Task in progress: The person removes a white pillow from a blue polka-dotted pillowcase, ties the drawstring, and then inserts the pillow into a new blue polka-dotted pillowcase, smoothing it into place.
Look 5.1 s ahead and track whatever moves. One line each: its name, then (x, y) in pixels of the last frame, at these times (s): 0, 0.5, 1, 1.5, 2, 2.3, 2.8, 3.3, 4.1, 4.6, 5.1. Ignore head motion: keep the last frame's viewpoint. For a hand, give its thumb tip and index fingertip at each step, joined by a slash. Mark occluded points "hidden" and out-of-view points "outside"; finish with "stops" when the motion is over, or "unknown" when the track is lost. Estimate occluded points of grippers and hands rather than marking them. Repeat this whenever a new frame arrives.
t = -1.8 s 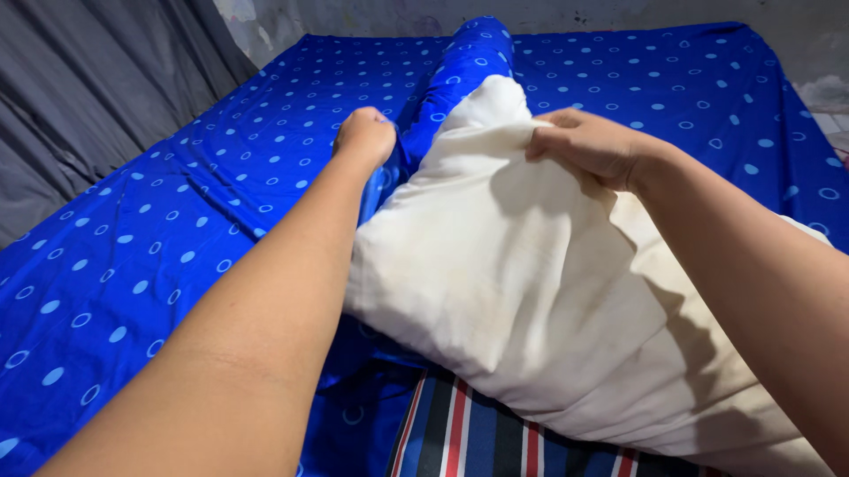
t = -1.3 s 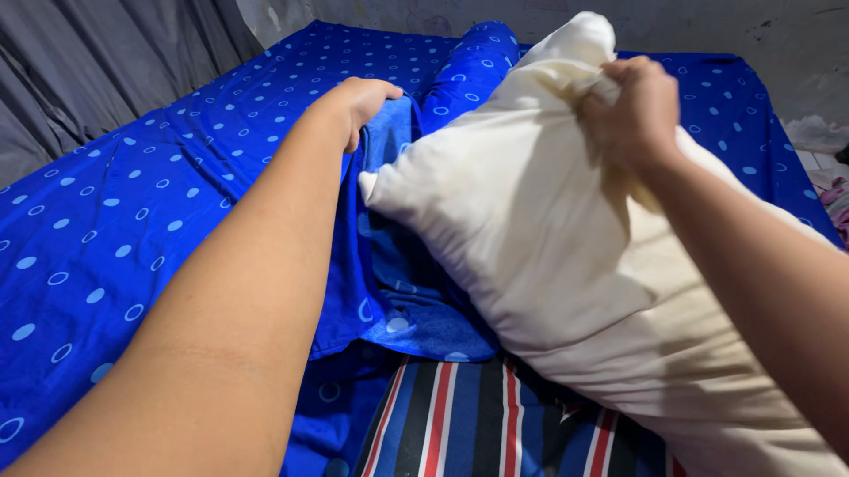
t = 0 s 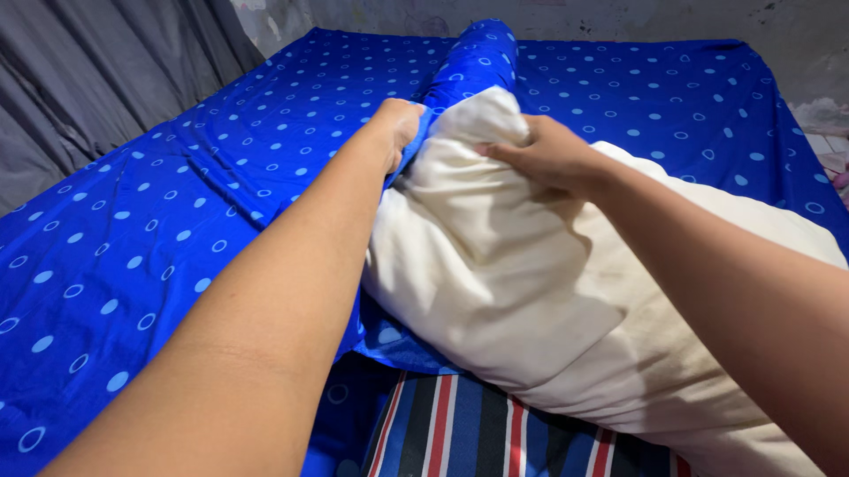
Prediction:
white pillow: (584, 285) (619, 317) (613, 311) (615, 281) (584, 241) (553, 302) (541, 328) (543, 313) (515, 314) (506, 319) (526, 335)
blue polka-dotted pillowcase: (394, 179) (393, 182) (392, 211) (439, 140) (396, 36) (456, 114) (465, 137) (475, 112) (410, 155) (421, 160) (457, 138)
left hand: (424, 105)/(420, 119) (566, 120)/(565, 117) (524, 170)/(530, 132) (462, 233)/(374, 217) (413, 57)/(415, 84) (415, 166)/(417, 182) (409, 158)/(384, 153) (436, 90)/(429, 90) (424, 124)/(425, 121) (421, 160)/(406, 129) (485, 95)/(479, 91)
right hand: (474, 149)/(491, 148) (484, 164)/(479, 168) (549, 107)/(552, 92) (602, 66)/(591, 53) (611, 82)/(618, 73) (587, 145)/(601, 128) (580, 176)/(585, 156) (600, 151)/(617, 131) (426, 192)/(461, 187) (430, 198)/(429, 206) (369, 237)/(333, 214)

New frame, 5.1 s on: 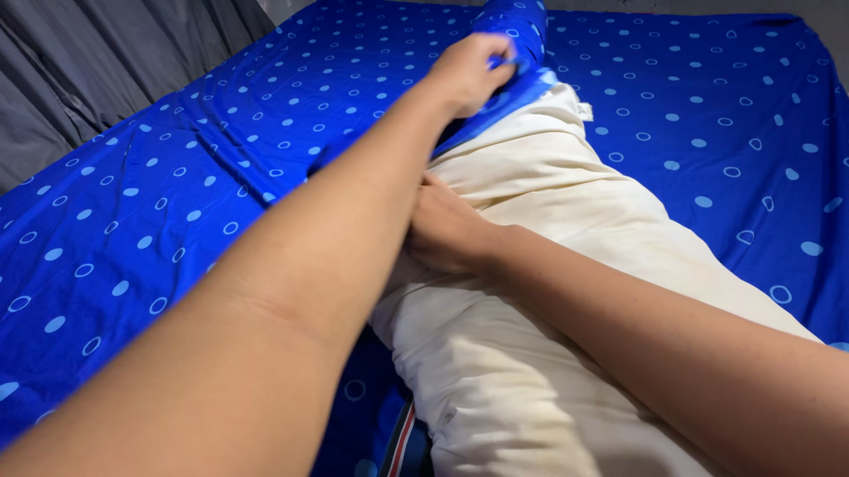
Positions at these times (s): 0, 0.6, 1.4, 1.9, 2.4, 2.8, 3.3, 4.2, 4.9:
white pillow: (557, 331) (543, 317) (540, 317) (541, 326) (564, 336) (552, 317) (541, 305) (593, 296) (546, 310)
blue polka-dotted pillowcase: (484, 113) (390, 128) (389, 138) (390, 136) (466, 133) (479, 125) (438, 128) (541, 101) (455, 86)
left hand: (518, 66)/(512, 61) (467, 130)/(476, 114) (469, 159)/(462, 144) (516, 91)/(517, 88) (645, 184)/(656, 184) (462, 168)/(453, 142) (368, 187)/(356, 151) (464, 264)/(475, 266) (467, 98)/(436, 57)
right hand: (391, 220)/(353, 194) (450, 205)/(427, 187) (537, 161)/(549, 177) (514, 164)/(520, 153) (576, 151)/(595, 162) (588, 140)/(579, 155) (578, 160)/(594, 102) (709, 138)/(679, 129) (500, 155)/(515, 153)

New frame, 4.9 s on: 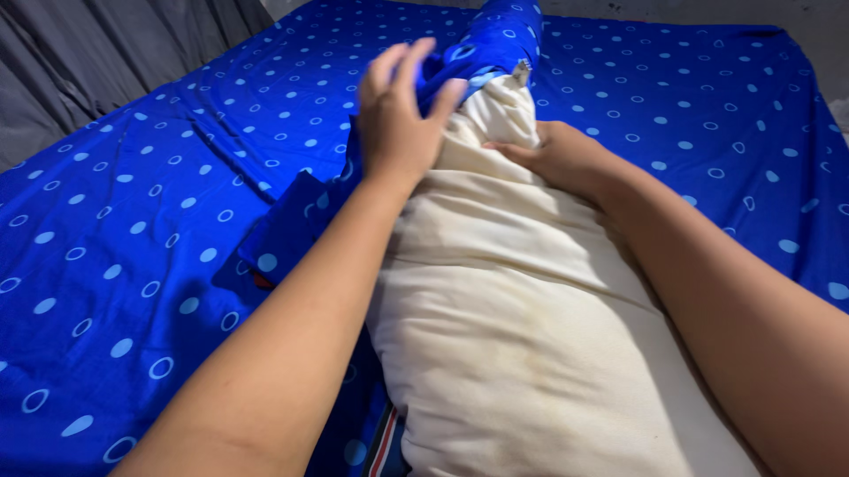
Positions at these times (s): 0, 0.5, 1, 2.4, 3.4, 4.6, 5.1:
white pillow: (531, 298) (531, 304) (540, 322) (573, 305) (544, 328) (537, 324) (544, 328)
blue polka-dotted pillowcase: (444, 80) (391, 117) (400, 145) (562, 100) (493, 120) (496, 129) (479, 149)
left hand: (456, 91)/(426, 50) (472, 93)/(471, 73) (550, 116)/(544, 116) (454, 171)/(461, 167) (453, 141)/(468, 139) (459, 188)/(455, 183) (419, 259)/(425, 241)
right hand: (487, 147)/(502, 146) (480, 152)/(508, 128) (480, 181)/(475, 160) (675, 144)/(666, 136) (495, 166)/(500, 146) (541, 147)/(546, 151) (546, 165)/(559, 168)

